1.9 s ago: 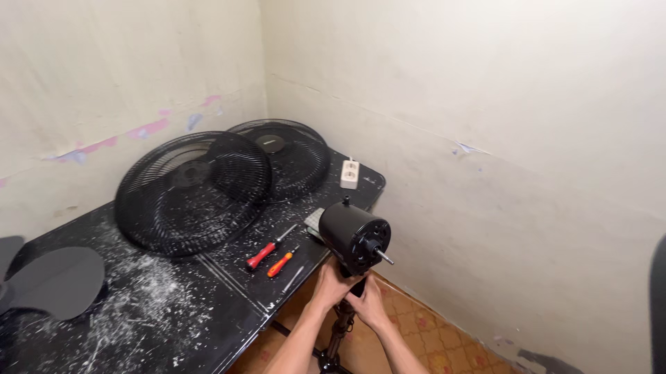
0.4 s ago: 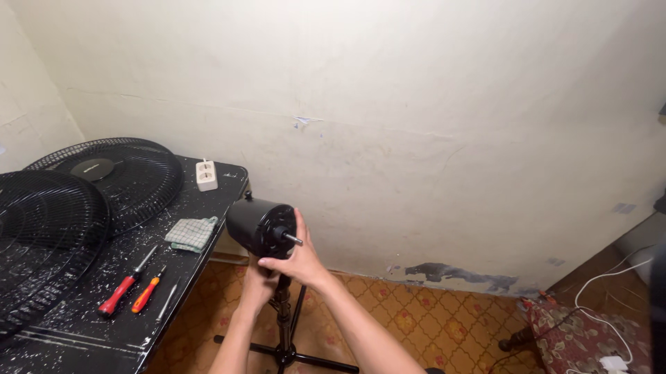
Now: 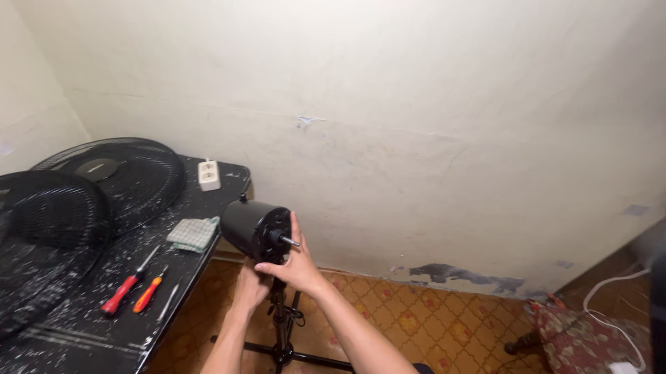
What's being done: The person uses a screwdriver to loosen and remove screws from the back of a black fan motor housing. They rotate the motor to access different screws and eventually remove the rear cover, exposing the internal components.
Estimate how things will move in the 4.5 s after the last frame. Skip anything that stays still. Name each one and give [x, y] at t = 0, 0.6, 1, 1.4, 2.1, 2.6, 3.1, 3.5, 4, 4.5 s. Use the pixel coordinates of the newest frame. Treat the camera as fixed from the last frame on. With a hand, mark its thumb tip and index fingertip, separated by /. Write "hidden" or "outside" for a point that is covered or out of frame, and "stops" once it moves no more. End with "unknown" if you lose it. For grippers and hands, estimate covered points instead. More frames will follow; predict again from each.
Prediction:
black fan motor on pedestal stand: [257, 232] [243, 241] [250, 239] [255, 238] [254, 238] [255, 231] [258, 239] [252, 238] [271, 226] [276, 240]
thin silver screwdriver: [168, 302] [168, 302] [168, 302] [181, 306] [269, 308] [320, 270] [332, 275] [339, 271] stops
left hand: [271, 270]/[264, 251] [241, 288]/[234, 273] [192, 310]/[183, 313] [192, 306]/[187, 305] [281, 300]/[273, 297] [265, 286]/[240, 275] [292, 267]/[251, 265] [277, 266]/[248, 264] [288, 271]/[276, 249] [277, 281]/[275, 266]
right hand: [257, 269]/[298, 211] [245, 281]/[287, 224] [253, 279]/[293, 228] [263, 280]/[294, 233] [287, 304]/[282, 287] [322, 279]/[314, 266] [337, 276]/[327, 272] [344, 277]/[334, 272] [345, 278]/[338, 276] [344, 277]/[338, 277]

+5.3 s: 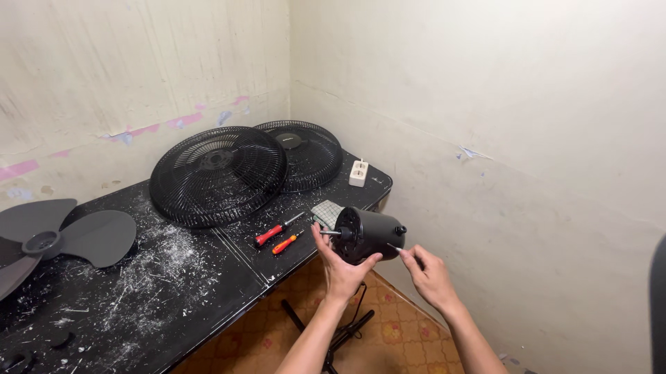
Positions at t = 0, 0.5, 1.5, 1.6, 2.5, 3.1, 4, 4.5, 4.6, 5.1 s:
thin silver screwdriver: [404, 252] [394, 247] [388, 244] [387, 244] [390, 250] [408, 235] [413, 243] [426, 264] [425, 267] [428, 273]
left hand: [379, 256]/[312, 227] [379, 250]/[349, 211] [377, 253]/[356, 215] [376, 254]/[355, 215] [375, 255]/[356, 217] [359, 251]/[351, 225] [353, 280]/[330, 248] [365, 284]/[360, 262] [368, 283]/[359, 257] [373, 257]/[343, 242]
right hand: [404, 252]/[409, 263] [389, 248]/[400, 255] [376, 244]/[397, 249] [375, 245]/[396, 249] [376, 247]/[399, 251] [379, 252]/[411, 226] [392, 253]/[416, 238] [412, 271]/[422, 261] [413, 272]/[422, 263] [421, 278]/[427, 271]

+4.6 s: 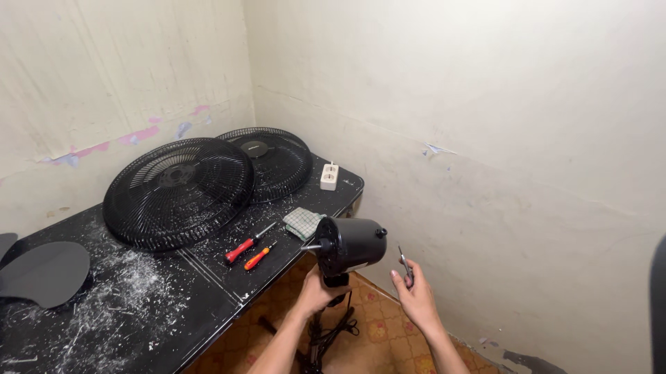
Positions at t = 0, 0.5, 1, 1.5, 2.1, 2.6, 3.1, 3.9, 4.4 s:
black fan motor on pedestal stand: [349, 245] [334, 234] [332, 227] [338, 226] [353, 227] [343, 236] [353, 239] stops
thin silver screwdriver: [405, 265] [409, 271] [405, 278] [389, 284] [383, 282] [355, 276] [359, 274] [351, 274] [343, 282]
left hand: [350, 288]/[339, 262] [353, 261]/[321, 249] [346, 270]/[340, 253] [350, 268]/[327, 255] [348, 274]/[346, 251] [335, 282]/[327, 247] [325, 246]/[306, 217] [329, 234]/[316, 214] [341, 235]/[318, 215]
right hand: [393, 272]/[402, 261] [402, 277]/[407, 269] [411, 287]/[405, 282] [394, 290]/[391, 285] [383, 283]/[383, 279] [354, 277]/[356, 277] [353, 273]/[354, 273] [347, 272]/[349, 272] [340, 279]/[340, 277]

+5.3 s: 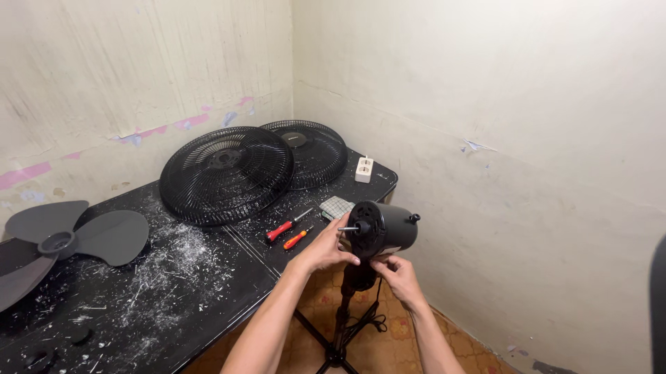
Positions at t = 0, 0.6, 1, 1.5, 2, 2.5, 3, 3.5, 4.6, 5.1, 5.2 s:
black fan motor on pedestal stand: [380, 231] [380, 233] [378, 230] [379, 231] [380, 230] [381, 232] [380, 233] [379, 229] [377, 225] [365, 220] [366, 219]
thin silver screwdriver: [381, 263] [383, 265] [382, 265] [378, 269] [395, 263] [385, 265] [375, 266] [395, 267] [408, 275] [417, 276] [417, 278]
left hand: [358, 267]/[350, 210] [367, 274]/[347, 209] [367, 272]/[344, 210] [369, 264]/[347, 212] [373, 264]/[334, 199] [375, 260]/[358, 209] [362, 264]/[359, 209] [364, 274]/[337, 213] [383, 257]/[370, 241] [378, 248]/[361, 241] [378, 254]/[354, 238]
right hand: [375, 263]/[371, 261] [378, 263]/[375, 259] [378, 262]/[377, 258] [376, 266]/[378, 272] [396, 262]/[396, 259] [384, 267]/[385, 269] [375, 266]/[378, 260] [401, 266]/[396, 264] [412, 277]/[402, 274] [421, 280]/[411, 276] [421, 281]/[410, 277]

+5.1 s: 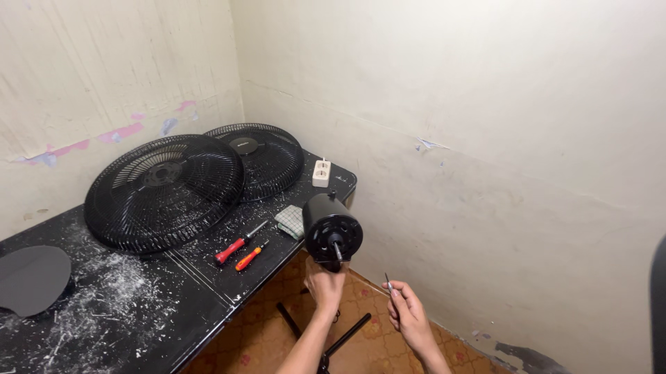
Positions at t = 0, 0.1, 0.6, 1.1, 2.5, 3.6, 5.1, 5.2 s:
black fan motor on pedestal stand: [332, 231] [333, 229] [335, 234] [324, 235] [309, 247] [313, 250] [322, 241] [321, 240]
thin silver screwdriver: [390, 289] [390, 291] [387, 307] [383, 308] [359, 281] [307, 256] [322, 240] [321, 240]
left hand: [348, 260]/[330, 254] [349, 266]/[322, 251] [343, 278]/[341, 263] [347, 258]/[333, 253] [321, 304]/[323, 292] [293, 267]/[292, 262] [307, 250]/[315, 239] [316, 245]/[314, 238]
right hand: [394, 292]/[384, 288] [394, 294]/[383, 290] [392, 310]/[380, 304] [388, 311]/[377, 304] [364, 274]/[364, 270] [337, 260]/[351, 241] [341, 248]/[348, 234] [343, 247]/[349, 234]

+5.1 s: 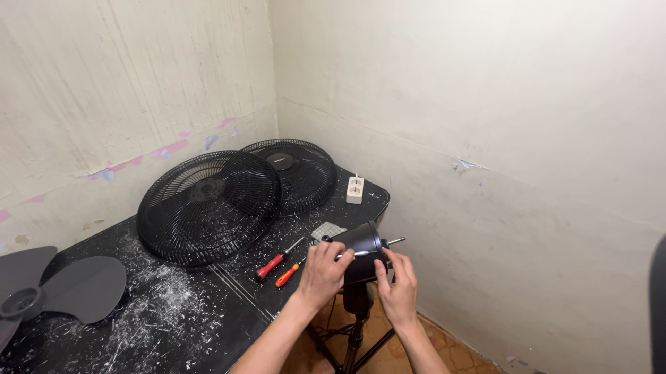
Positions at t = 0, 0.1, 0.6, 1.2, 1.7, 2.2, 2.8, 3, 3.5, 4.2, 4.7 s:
black fan motor on pedestal stand: [359, 255] [359, 254] [357, 256] [353, 262] [358, 265] [348, 262] [351, 261] [354, 261] [356, 256] [356, 265] [342, 260]
thin silver screwdriver: [358, 253] [357, 253] [366, 256] [356, 257] [368, 260] [362, 259] [355, 257] [359, 257] [356, 257] [351, 256] [383, 274]
left hand: [343, 263]/[351, 252] [352, 258]/[351, 251] [364, 260]/[360, 258] [354, 262]/[351, 255] [364, 264]/[360, 265] [373, 258]/[369, 255] [347, 265]/[346, 258] [350, 263]/[350, 257] [369, 262]/[370, 256] [345, 263]/[352, 252] [371, 292]/[358, 261]
right hand: [377, 262]/[384, 248] [379, 261]/[385, 248] [382, 258]/[384, 246] [378, 257]/[379, 248] [384, 263]/[386, 252] [376, 265]/[380, 249] [373, 264]/[376, 250] [374, 265]/[377, 250] [386, 260]/[386, 249] [377, 265]/[388, 251] [387, 268]/[376, 274]

